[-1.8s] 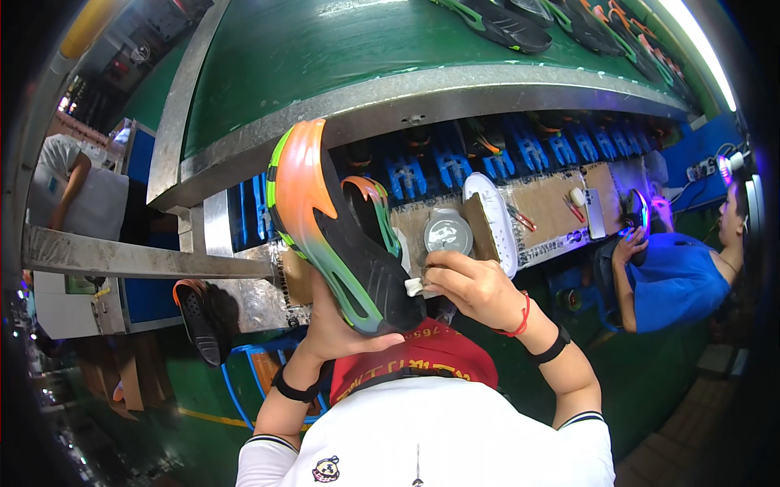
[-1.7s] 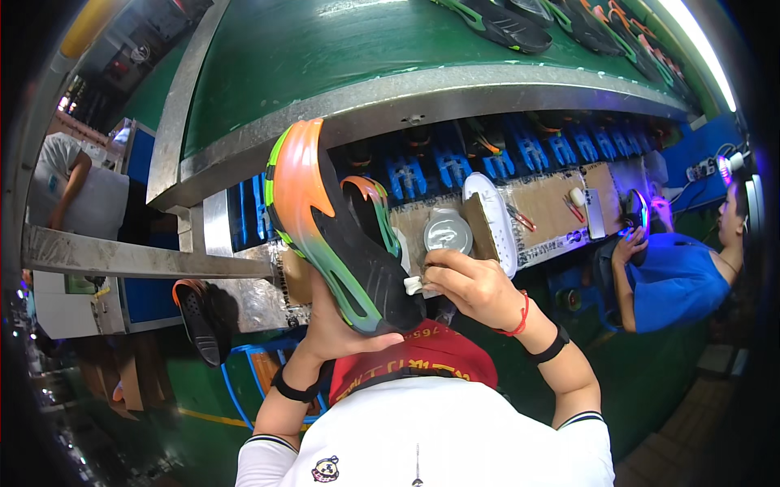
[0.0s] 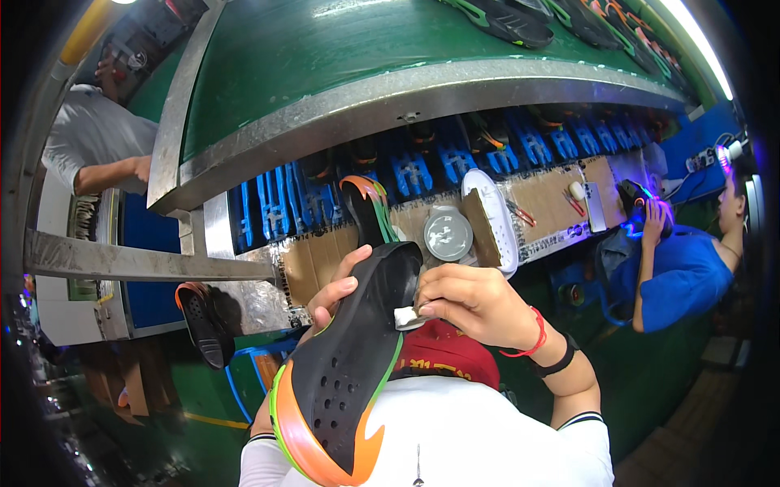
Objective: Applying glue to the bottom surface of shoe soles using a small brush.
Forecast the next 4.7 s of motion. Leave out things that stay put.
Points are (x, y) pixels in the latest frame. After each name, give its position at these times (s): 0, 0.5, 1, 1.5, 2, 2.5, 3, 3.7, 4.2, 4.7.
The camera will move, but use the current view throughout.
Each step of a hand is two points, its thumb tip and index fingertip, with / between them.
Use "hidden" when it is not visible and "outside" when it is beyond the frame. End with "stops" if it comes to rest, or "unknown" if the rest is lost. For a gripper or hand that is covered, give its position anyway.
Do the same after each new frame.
small white-tipped glue brush: (409, 318) (409, 313) (445, 277) (538, 246) (443, 266) (441, 231) (439, 236) (407, 266) (402, 283) (412, 273)
black, orange and green shoe sole: (349, 356) (350, 350) (379, 280) (488, 10) (450, 10) stops
black, orange and green shoe sole: (367, 212) (367, 212) (367, 212) (367, 212) (367, 212) (367, 212) (349, 232) (334, 298) (348, 315) (331, 306)
left hand: (300, 315)/(346, 287) (306, 306)/(345, 280) (389, 271)/(389, 234) (443, 28)/(452, 32) (364, 255)/(344, 251) (359, 272)/(352, 275) (329, 251)/(370, 248) (395, 308)/(379, 258) (384, 301)/(343, 252) (401, 313)/(343, 243)
right hand: (426, 309)/(425, 299) (427, 309)/(426, 300) (468, 277)/(467, 269) (554, 254)/(548, 246) (449, 261)/(453, 256) (441, 241)/(444, 239) (441, 242)/(444, 242) (419, 270)/(418, 260) (414, 282)/(413, 275) (426, 270)/(425, 263)

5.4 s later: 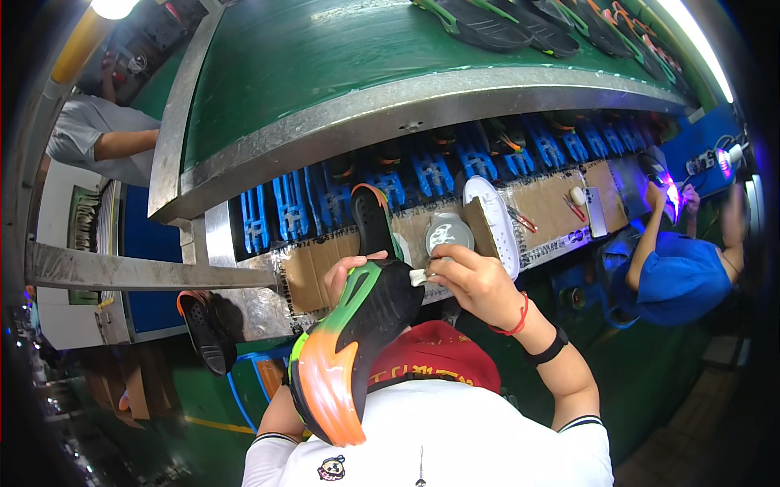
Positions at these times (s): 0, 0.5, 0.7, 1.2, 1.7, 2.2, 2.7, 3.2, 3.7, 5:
small white-tipped glue brush: (420, 278) (412, 305) (410, 305) (425, 258) (410, 270) (409, 274) (493, 227) (445, 275) (412, 276) (429, 294)
black, orange and green shoe sole: (355, 343) (362, 341) (363, 339) (342, 240) (363, 232) (366, 234) (391, 206) outside stops
black, orange and green shoe sole: (205, 331) (205, 331) (205, 331) (205, 331) (205, 331) (205, 331) (205, 331) hidden hidden (221, 326)
left hand: (401, 320)/(360, 260) (366, 286)/(356, 259) (372, 285)/(358, 257) (398, 336)/(358, 249) (403, 332)/(350, 236) (403, 330)/(351, 236) (395, 301)/(384, 218) outside/(374, 9) (341, 264)/(339, 248) (229, 351)/(233, 344)
right hand: (435, 280)/(435, 269) (427, 301)/(424, 295) (426, 300)/(422, 294) (446, 256)/(447, 251) (424, 270)/(424, 261) (424, 277)/(423, 267) (504, 235)/(502, 230) (459, 278)/(458, 272) (423, 275)/(422, 271) (441, 295)/(442, 291)

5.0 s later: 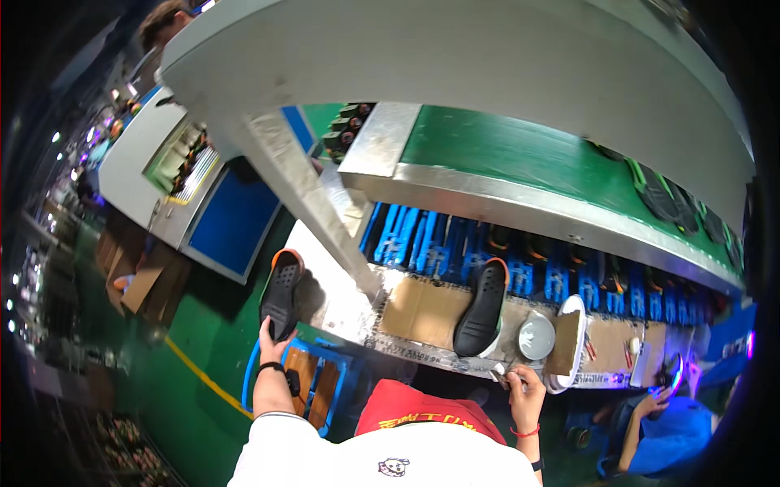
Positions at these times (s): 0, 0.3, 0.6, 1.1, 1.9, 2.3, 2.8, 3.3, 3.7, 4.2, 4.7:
small white-tipped glue brush: (501, 371) (493, 369) (491, 370) (492, 369) (524, 344) (523, 335) (525, 334) (528, 335) (522, 334) (533, 337) (511, 359)
black, orange and green shoe sole: (282, 295) (282, 294) (307, 342) (385, 304) (401, 295) (424, 299) (449, 305) (471, 303) (453, 306) (472, 311) (497, 317)
black, orange and green shoe sole: hidden hidden (317, 302) hidden hidden (428, 331) stops
left hand: (267, 318)/(273, 315) (276, 321)/(278, 319) (292, 367)/(297, 359) (364, 331)/(362, 323) (369, 295)/(363, 293) (399, 322)/(414, 300) (429, 378)/(434, 326) (457, 386)/(441, 305) (447, 387)/(426, 311) (464, 393)/(464, 330) (482, 396)/(489, 350)
right hand: (510, 377)/(511, 374) (502, 374)/(503, 373) (500, 373)/(501, 370) (502, 372)/(503, 369) (528, 350)/(531, 350) (523, 340)/(527, 339) (526, 338)/(529, 339) (531, 338)/(533, 338) (523, 337)/(526, 337) (538, 344)/(541, 340) (518, 366)/(522, 361)

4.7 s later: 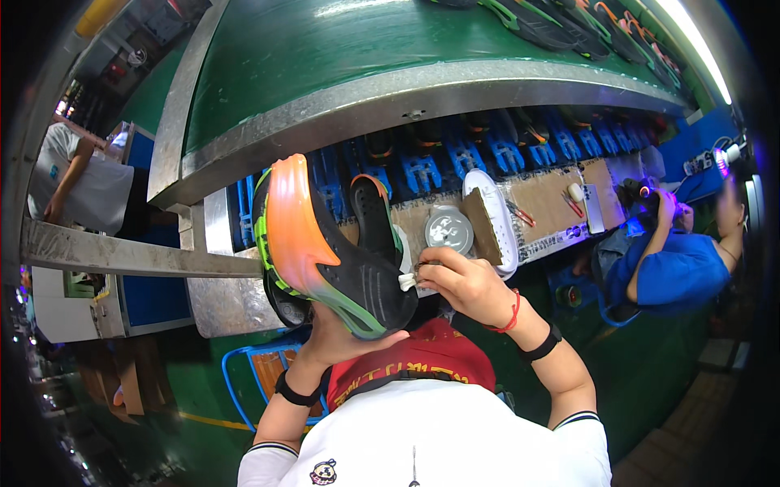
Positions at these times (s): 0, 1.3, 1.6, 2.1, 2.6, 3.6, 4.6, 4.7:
small white-tipped glue brush: (411, 281) (404, 280) (400, 268) (412, 276) (398, 300) (471, 261) (437, 258) (437, 256)
black, orange and green shoe sole: (327, 256) (334, 240) (337, 244) (319, 326) (339, 338) (397, 220) (467, 14) (467, 14)
black, orange and green shoe sole: (285, 304) (285, 304) (285, 304) (285, 304) (285, 304) (285, 304) (286, 270) (287, 270)
left hand: (402, 336)/(377, 284) (397, 342)/(317, 247) (398, 345)/(317, 249) (399, 325)/(371, 257) (295, 305)/(335, 271) (425, 284)/(407, 220) (281, 281)/(260, 279) (279, 283)/(261, 280)
right hand: (425, 285)/(425, 278) (422, 284)/(421, 272) (418, 273)/(418, 259) (435, 272)/(434, 262) (414, 297)/(413, 290) (492, 263)/(488, 257) (447, 263)/(448, 260) (446, 259)/(448, 256)

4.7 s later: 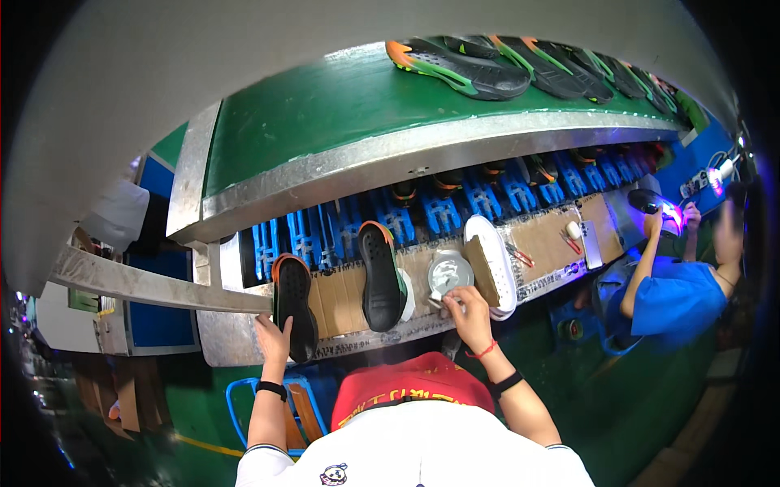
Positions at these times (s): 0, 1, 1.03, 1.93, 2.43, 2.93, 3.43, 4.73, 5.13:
small white-tipped glue brush: (439, 298) (446, 282) (446, 281) (410, 325) (414, 331) (407, 321) (401, 307) (395, 338) (398, 344)
black, orange and green shoe sole: (295, 307) (320, 305) (322, 302) (329, 297) (335, 294) (340, 282) (343, 284) (347, 371) (354, 355)
left hand: (287, 319)/(269, 315) (321, 365)/(322, 306) (339, 370)/(324, 306) (395, 369)/(375, 327) (397, 374)/(371, 318) (393, 376)/(324, 287) (392, 379)/(318, 285) (299, 348)/(337, 319) (318, 331)/(345, 305)
right hand: (447, 301)/(449, 298) (450, 283)/(453, 281) (452, 282)/(454, 280) (423, 327)/(424, 317) (427, 332)/(427, 323) (420, 324)/(421, 313) (416, 312)/(416, 299) (411, 338)/(410, 329) (417, 339)/(417, 333)

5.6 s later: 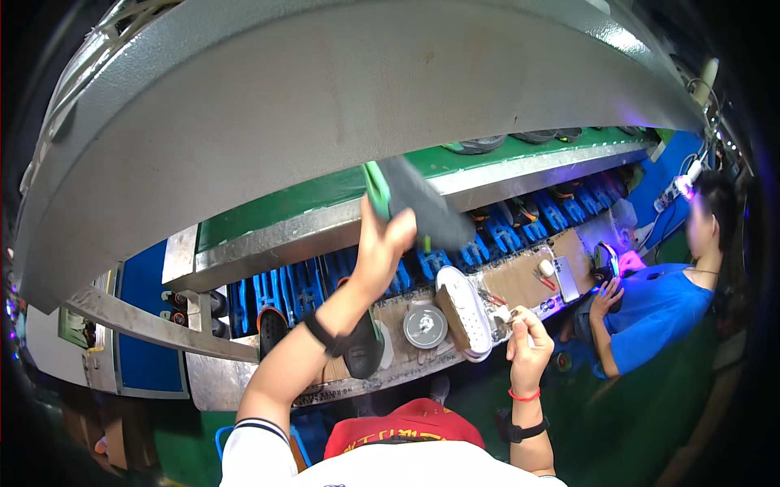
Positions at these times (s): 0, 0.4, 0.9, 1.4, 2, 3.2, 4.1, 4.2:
small white-tipped glue brush: (503, 315) (435, 343) (418, 333) (418, 330) (421, 331) (386, 360) stops
black, orange and green shoe sole: (414, 203) (392, 158) stops
black, orange and green shoe sole: (362, 347) (362, 347) (362, 347) (345, 322) (339, 312) (334, 334) (331, 341) (329, 341)
left hand: (411, 214)/(393, 187) (369, 302)/(347, 283) (348, 356)/(343, 358) (316, 336)/(350, 336) (336, 358)/(362, 347) (305, 350)/(331, 340) (302, 347)/(335, 338) (306, 346)/(337, 338)
right hand: (517, 321)/(511, 317) (447, 346)/(446, 344) (422, 336)/(425, 334) (421, 333)/(425, 333) (424, 336)/(428, 333) (399, 362)/(397, 354) stops

